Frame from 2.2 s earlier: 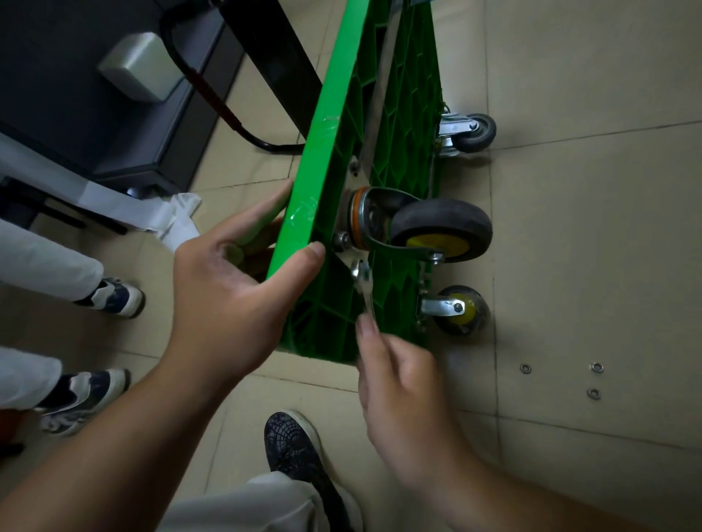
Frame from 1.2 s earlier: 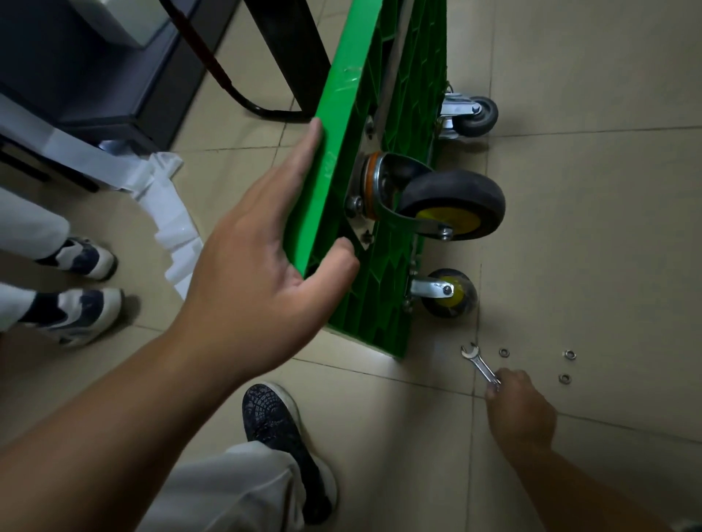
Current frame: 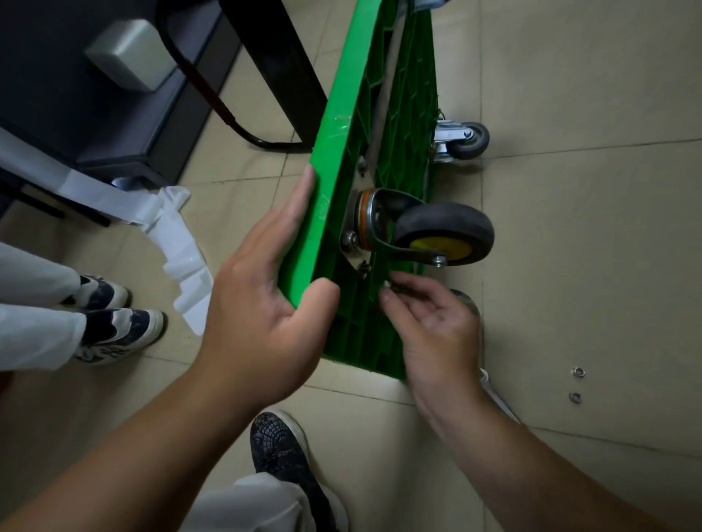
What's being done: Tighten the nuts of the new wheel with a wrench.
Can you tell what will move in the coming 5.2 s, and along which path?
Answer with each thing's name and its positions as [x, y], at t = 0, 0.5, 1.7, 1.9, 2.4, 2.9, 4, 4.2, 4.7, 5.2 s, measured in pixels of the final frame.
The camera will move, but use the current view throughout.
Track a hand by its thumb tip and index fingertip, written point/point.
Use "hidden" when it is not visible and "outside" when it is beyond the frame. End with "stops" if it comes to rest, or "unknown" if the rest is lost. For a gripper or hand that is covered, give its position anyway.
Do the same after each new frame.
silver open-end wrench: [505, 406] [505, 406] [505, 406] [505, 406] [505, 406] [505, 406] [505, 406] [507, 411] [495, 413] [432, 304]
small steel nut: [386, 285] [369, 264] [372, 268] [374, 268] [371, 264] [371, 262] [368, 268] stops
right hand: [383, 297]/[394, 278] [372, 283]/[381, 265] [377, 281]/[384, 264] [380, 283]/[388, 265] [377, 278]/[381, 266] [379, 274]/[379, 271] [463, 376]/[480, 357] [513, 453]/[516, 418] [499, 424]/[505, 434] [425, 322]/[414, 322]

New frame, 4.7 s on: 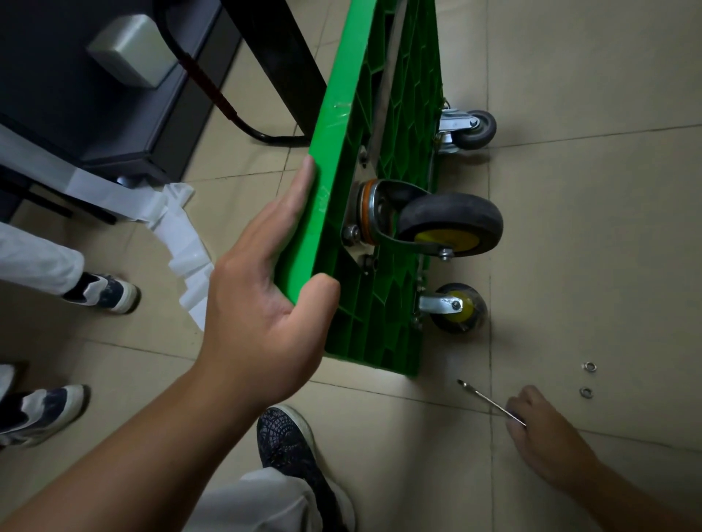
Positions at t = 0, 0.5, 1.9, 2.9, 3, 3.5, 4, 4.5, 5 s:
silver open-end wrench: [502, 409] [444, 297] hidden [384, 319] [378, 376] [441, 358] [402, 269] [404, 296] [396, 289]
left hand: [320, 278]/[311, 166] [320, 279]/[310, 166] [327, 269]/[314, 144] [314, 272]/[304, 156] [316, 269]/[307, 154] [321, 270]/[311, 154] [321, 276]/[312, 158] stops
right hand: [506, 419]/[513, 429] [428, 317]/[418, 317] [380, 343]/[381, 383] [390, 308]/[391, 321] [381, 321]/[383, 350] [419, 320]/[412, 333] [403, 273]/[399, 267] [395, 305]/[382, 312] [390, 301]/[389, 319]

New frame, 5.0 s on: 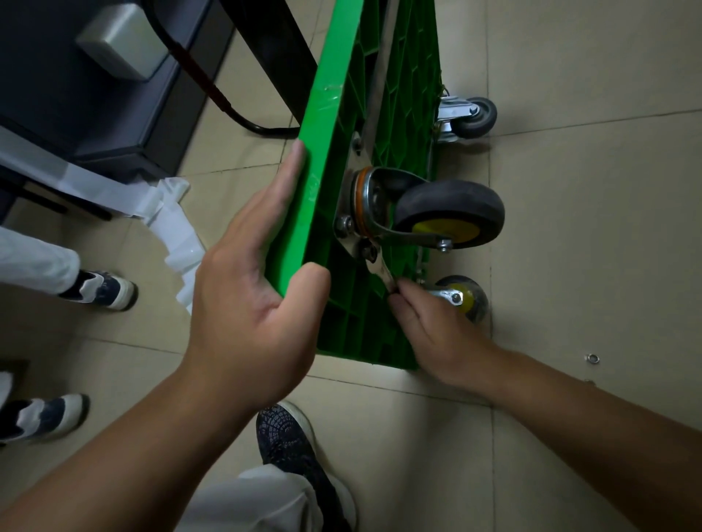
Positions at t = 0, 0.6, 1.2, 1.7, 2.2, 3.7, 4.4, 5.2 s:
silver open-end wrench: [389, 284] [414, 299] [394, 292] [410, 299] [391, 277] [393, 347] [398, 257] [420, 319]
right hand: [389, 295]/[387, 314] [413, 309]/[405, 324] [394, 304]/[396, 337] [408, 306]/[403, 324] [391, 287]/[388, 308] [389, 364]/[376, 409] [401, 263]/[396, 256] [423, 329]/[418, 363]

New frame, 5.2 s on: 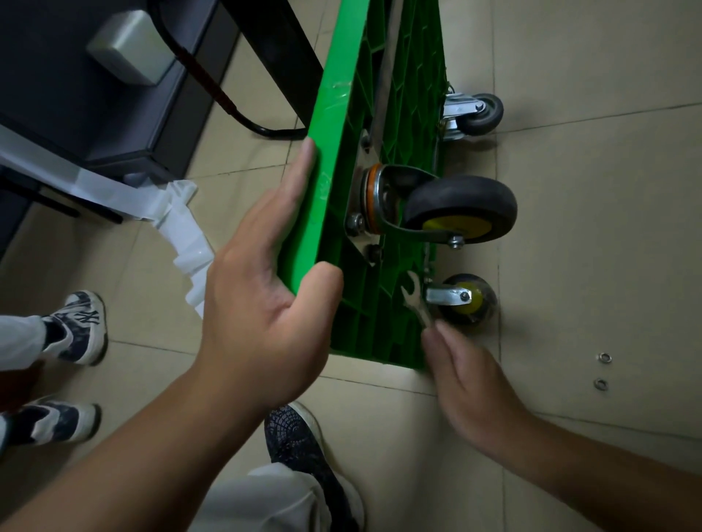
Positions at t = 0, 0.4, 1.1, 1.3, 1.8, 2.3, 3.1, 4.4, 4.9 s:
silver open-end wrench: [426, 318] [403, 262] [403, 263] [408, 263] [395, 292] [418, 296] [401, 263] [404, 258] [397, 277]
right hand: [428, 328]/[423, 363] [405, 262]/[404, 266] [401, 270]/[405, 278] [412, 271]/[415, 276] [388, 295]/[400, 349] [424, 296]/[423, 325] [403, 266]/[404, 269] [399, 260]/[392, 254] [396, 288]/[408, 326]

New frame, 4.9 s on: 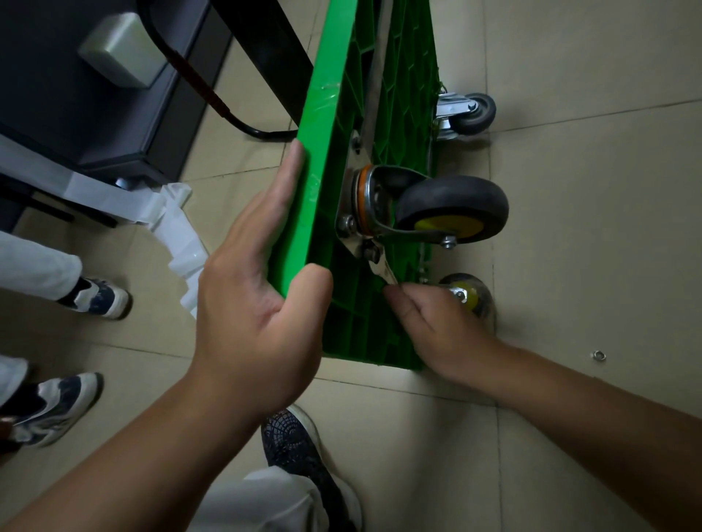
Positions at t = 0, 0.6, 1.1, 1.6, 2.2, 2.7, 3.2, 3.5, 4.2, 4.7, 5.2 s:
silver open-end wrench: [389, 279] [417, 311] [395, 263] [385, 325] [406, 274] [388, 282] [404, 322] [403, 271] [387, 313] [414, 289] [393, 259]
right hand: [388, 289]/[401, 327] [415, 317]/[414, 352] [392, 264]/[398, 279] [375, 309]/[392, 388] [408, 270]/[414, 283] [380, 289]/[398, 329] [407, 335]/[389, 373] [410, 281]/[408, 266] [374, 300]/[372, 333] [409, 299]/[402, 306] [399, 271]/[388, 256]

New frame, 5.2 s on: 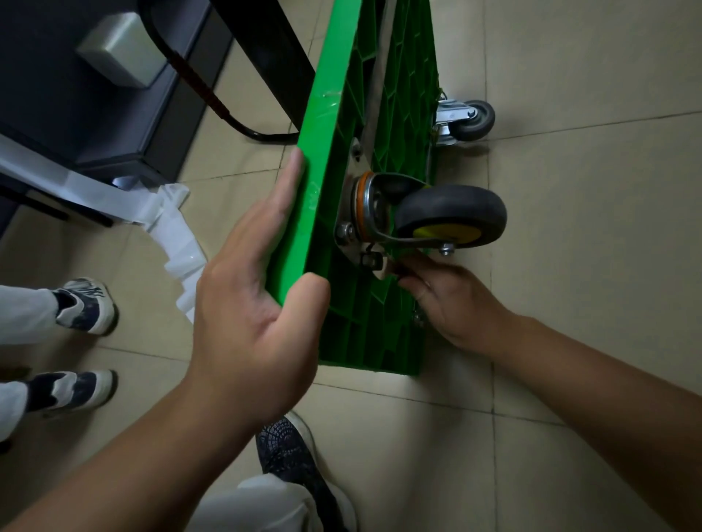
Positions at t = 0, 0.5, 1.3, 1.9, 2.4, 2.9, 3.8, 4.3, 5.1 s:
silver open-end wrench: [393, 267] [385, 324] [392, 265] [383, 331] [419, 300] [388, 263] [402, 279] [385, 288] [398, 267]
left hand: [315, 284]/[302, 159] [314, 277]/[302, 152] [316, 280]/[301, 154] [316, 277]/[301, 155] [319, 282]/[307, 152] [317, 282]/[307, 159] [316, 262]/[301, 173] [312, 267]/[295, 165] [317, 259]/[301, 176]
right hand: [398, 279]/[387, 263] [373, 320]/[362, 360] [394, 271]/[390, 263] [371, 299]/[361, 348] [415, 307]/[410, 323] [387, 270]/[379, 262] [399, 282]/[401, 294] [376, 288]/[380, 331] [398, 269]/[403, 281]

